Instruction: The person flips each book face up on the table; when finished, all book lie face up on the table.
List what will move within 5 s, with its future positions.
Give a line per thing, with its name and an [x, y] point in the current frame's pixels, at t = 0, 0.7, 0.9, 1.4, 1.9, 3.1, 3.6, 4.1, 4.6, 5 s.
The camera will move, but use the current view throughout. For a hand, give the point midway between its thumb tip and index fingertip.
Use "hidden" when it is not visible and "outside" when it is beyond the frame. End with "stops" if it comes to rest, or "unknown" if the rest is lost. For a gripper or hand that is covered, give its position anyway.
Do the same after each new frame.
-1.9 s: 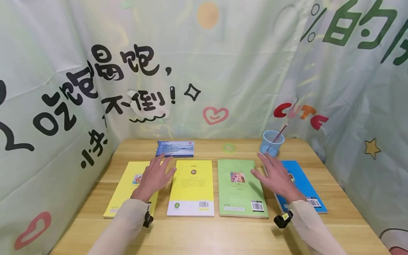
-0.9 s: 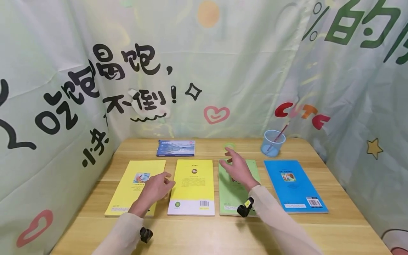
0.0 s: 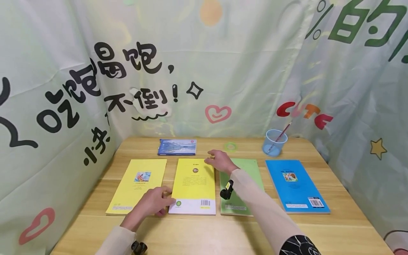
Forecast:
yellow book with white band and sailing ship cover: [194, 186] [194, 185] [194, 185] [194, 184] [193, 181] [192, 176] [194, 175] [194, 171] [192, 164] [192, 159]
left hand: [177, 198] [177, 204] [177, 204] [176, 203] [175, 211] [164, 185] [164, 179] [164, 173] [161, 168] [161, 166]
right hand: [210, 157] [210, 160] [211, 159] [212, 154] [211, 152] [223, 155] [227, 156] [227, 150] [228, 146] [230, 144]

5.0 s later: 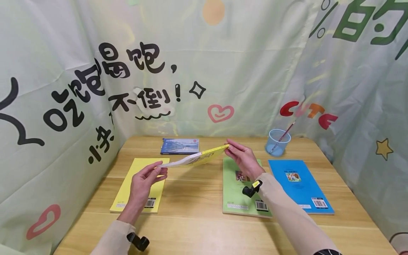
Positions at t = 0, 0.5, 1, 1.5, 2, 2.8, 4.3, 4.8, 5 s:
yellow book with white band and sailing ship cover: [194, 158] [191, 155] [192, 158] [191, 164] [192, 166] [194, 169] [192, 177] [193, 181] [195, 182]
left hand: [164, 165] [159, 162] [157, 161] [159, 166] [162, 170] [165, 172] [163, 182] [172, 200] [175, 203]
right hand: [232, 143] [230, 144] [228, 145] [225, 151] [223, 153] [222, 156] [222, 156] [217, 151] [216, 153]

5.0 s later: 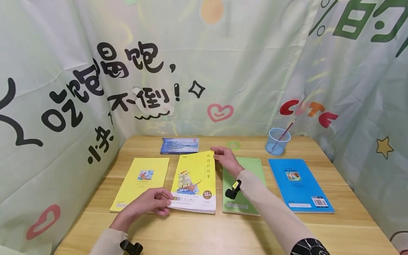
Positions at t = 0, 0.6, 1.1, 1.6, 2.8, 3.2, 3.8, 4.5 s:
left hand: [175, 203] [174, 204] [169, 198] [153, 184] [127, 179] [125, 181] [124, 180] [126, 177]
right hand: [216, 153] [216, 156] [213, 153] [195, 161] [164, 180] [161, 183] [157, 183] [160, 183]

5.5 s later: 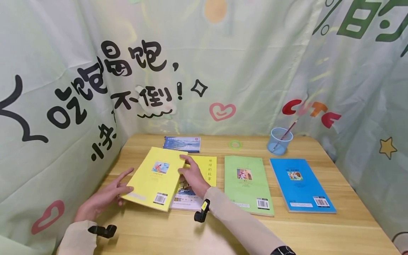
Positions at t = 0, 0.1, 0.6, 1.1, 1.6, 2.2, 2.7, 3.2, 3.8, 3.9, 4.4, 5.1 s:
yellow book with mythology picture: [156, 178] [158, 176] [162, 176] [164, 175] [164, 174] [165, 174] [164, 169] [164, 159] [164, 158] [164, 161] [167, 165] [168, 168]
left hand: [134, 179] [134, 177] [137, 177] [135, 176] [133, 173] [133, 171] [133, 170] [130, 164] [129, 164] [129, 164] [135, 166] [141, 169]
right hand: [181, 163] [184, 162] [191, 160] [198, 160] [200, 161] [202, 157] [203, 152] [204, 147] [205, 149] [205, 150] [204, 152] [201, 155]

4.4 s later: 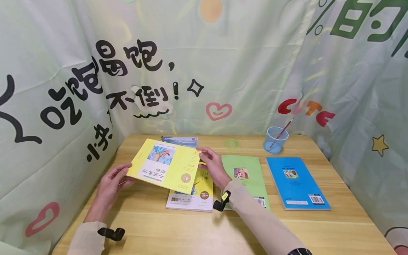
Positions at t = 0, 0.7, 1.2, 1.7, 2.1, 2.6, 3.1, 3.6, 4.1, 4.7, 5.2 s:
yellow book with mythology picture: [164, 165] [165, 168] [163, 170] [159, 171] [155, 172] [156, 175] [152, 176] [150, 174] [145, 175] stops
left hand: [132, 167] [137, 169] [136, 170] [133, 170] [128, 171] [131, 180] [129, 183] [128, 183] [124, 184] stops
right hand: [201, 152] [198, 155] [194, 159] [191, 161] [189, 160] [188, 156] [179, 161] [173, 162] [168, 166] [166, 169] [171, 163]

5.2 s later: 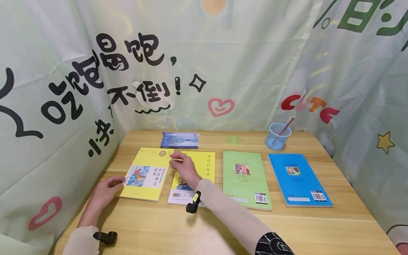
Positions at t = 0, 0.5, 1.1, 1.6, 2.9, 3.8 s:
left hand: [125, 182] [128, 181] [130, 178] [180, 160] [299, 200] [299, 204]
right hand: [173, 160] [216, 143] [284, 141] [318, 149] [315, 153] [309, 152]

